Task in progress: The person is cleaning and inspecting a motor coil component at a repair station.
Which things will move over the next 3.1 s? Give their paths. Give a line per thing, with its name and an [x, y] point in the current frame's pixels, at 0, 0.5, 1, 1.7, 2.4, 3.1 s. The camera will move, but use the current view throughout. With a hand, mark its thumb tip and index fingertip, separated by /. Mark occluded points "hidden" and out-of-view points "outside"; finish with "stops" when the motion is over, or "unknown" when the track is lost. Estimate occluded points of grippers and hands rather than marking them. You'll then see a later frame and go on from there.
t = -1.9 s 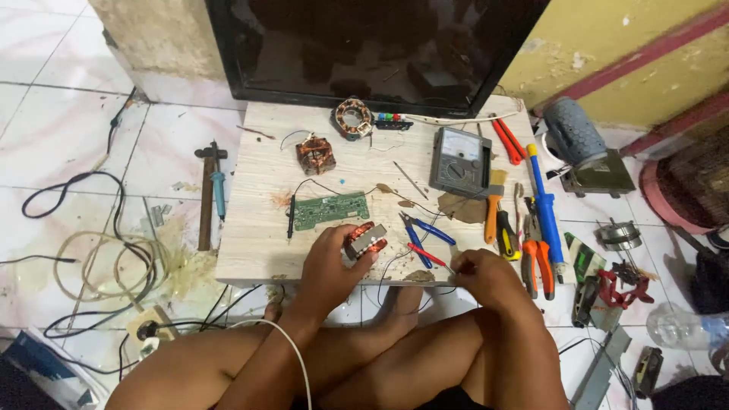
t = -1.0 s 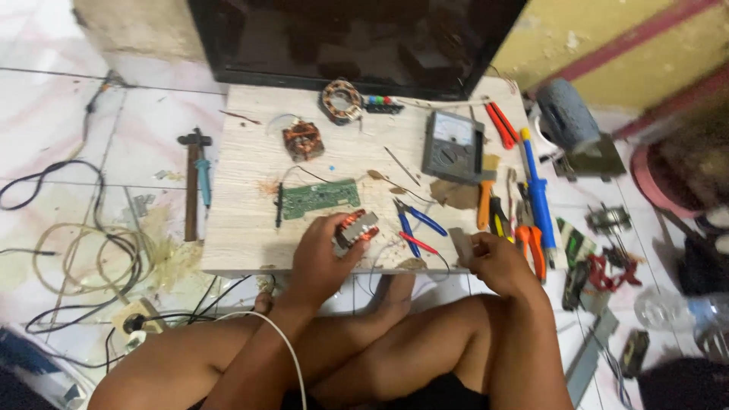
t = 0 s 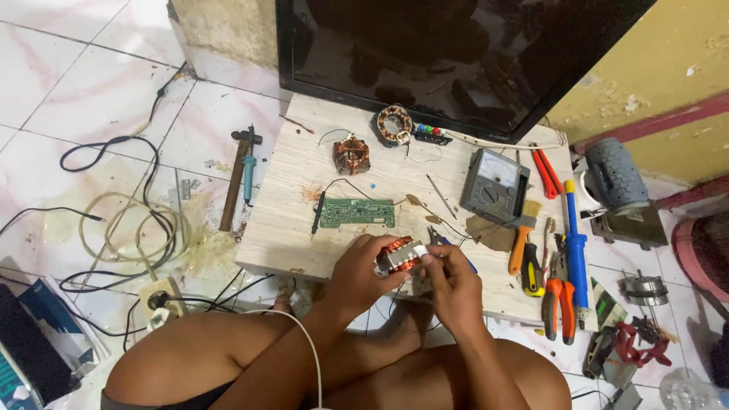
small piece of gray sandpaper: [420, 251] [419, 249] [419, 253] [442, 243] [448, 247] [426, 253]
right hand: [427, 258]/[425, 252] [422, 256]/[422, 253] [422, 259]/[420, 257] [451, 249]/[448, 244] [464, 257]/[455, 247] [435, 261]/[431, 254]

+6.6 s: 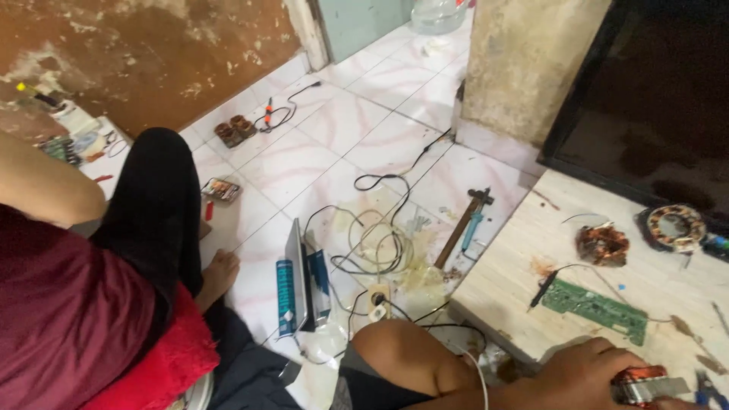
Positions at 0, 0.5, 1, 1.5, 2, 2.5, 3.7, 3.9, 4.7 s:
copper-wound motor stator with silver core: [645, 386] [657, 381] [656, 379] [663, 389] [667, 392] [657, 392] [666, 398] [671, 400] [673, 402]
left hand: [637, 407]/[645, 369] outside/[646, 366] outside/[646, 363] outside/[654, 373] outside/[655, 372] outside/[656, 375] outside/[662, 381] stops

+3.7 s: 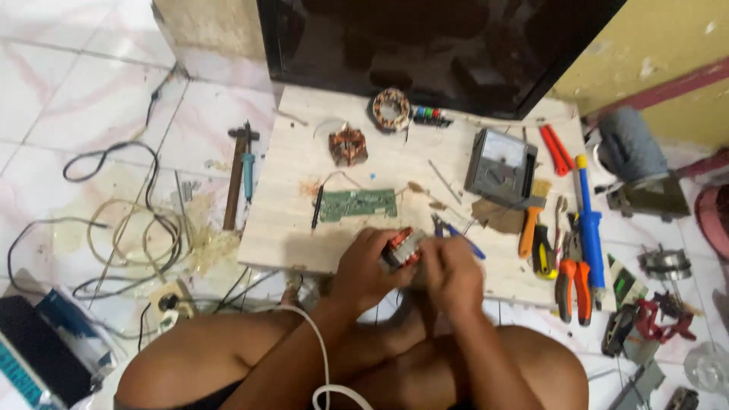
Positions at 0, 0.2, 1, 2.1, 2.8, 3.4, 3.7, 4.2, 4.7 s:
right hand: [418, 249]/[422, 251] [412, 254]/[417, 259] [426, 244]/[429, 244] [410, 255]/[416, 259] [429, 243]/[431, 242] [424, 250]/[427, 252] [411, 256]/[414, 256] [423, 245]/[426, 246] [439, 236]/[441, 236]

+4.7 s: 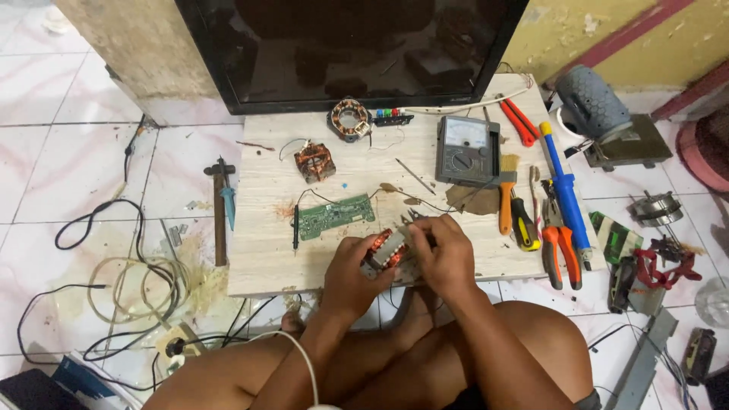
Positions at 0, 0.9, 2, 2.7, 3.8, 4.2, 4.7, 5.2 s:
right hand: [408, 233]/[410, 232] [387, 252]/[392, 254] [393, 255]/[397, 253] [394, 254]/[399, 255] [401, 248]/[406, 252] [402, 246]/[408, 247] [405, 241]/[414, 246] [398, 247]/[408, 250]

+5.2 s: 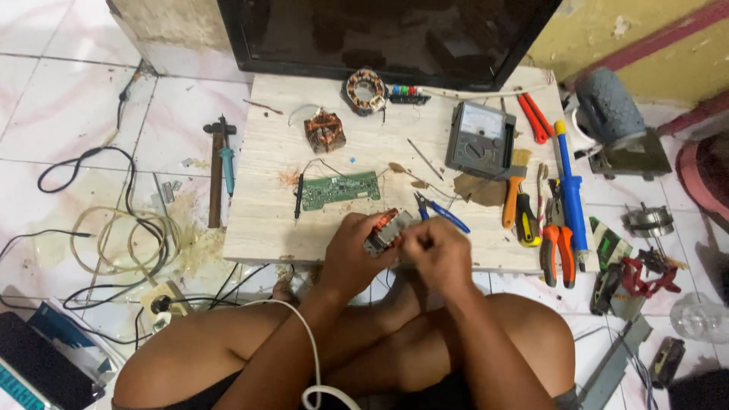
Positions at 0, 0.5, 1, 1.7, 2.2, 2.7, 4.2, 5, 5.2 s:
copper-wound motor stator with silver core: [388, 231] [392, 227] [390, 228] [384, 230] [385, 230] [390, 226] [389, 226] [391, 215] [394, 216]
small piece of gray sandpaper: hidden hidden hidden hidden hidden [416, 215] hidden [439, 191] [442, 200]
left hand: [396, 250]/[384, 214] [399, 251]/[385, 213] [398, 249]/[384, 214] [397, 250]/[383, 214] [397, 251]/[381, 215] [396, 247]/[383, 211] [397, 246]/[384, 211] [392, 239]/[384, 196] [394, 240]/[384, 198]
right hand: [406, 231]/[416, 235] [415, 227]/[421, 232] [408, 231]/[414, 232] [408, 219]/[419, 226] [409, 219]/[418, 227] [420, 211]/[427, 217] [405, 228]/[410, 233] [448, 200]/[446, 193] [452, 206]/[448, 198]

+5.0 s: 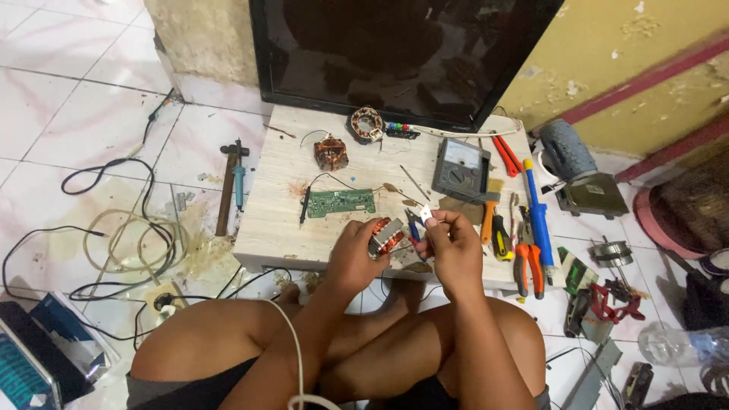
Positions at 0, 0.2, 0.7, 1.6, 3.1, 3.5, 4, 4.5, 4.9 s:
copper-wound motor stator with silver core: [385, 237] [387, 238] [382, 225] [378, 195] stops
small piece of gray sandpaper: [426, 215] [429, 219] [410, 214] [397, 188] hidden hidden hidden hidden hidden
left hand: [385, 258]/[379, 221] [387, 259]/[379, 223] [384, 246]/[381, 206] [381, 210]/[378, 177] stops
right hand: [433, 222]/[432, 217] [437, 224]/[433, 219] [415, 219]/[416, 219] [398, 193]/[403, 193] [394, 210]/[397, 212] stops

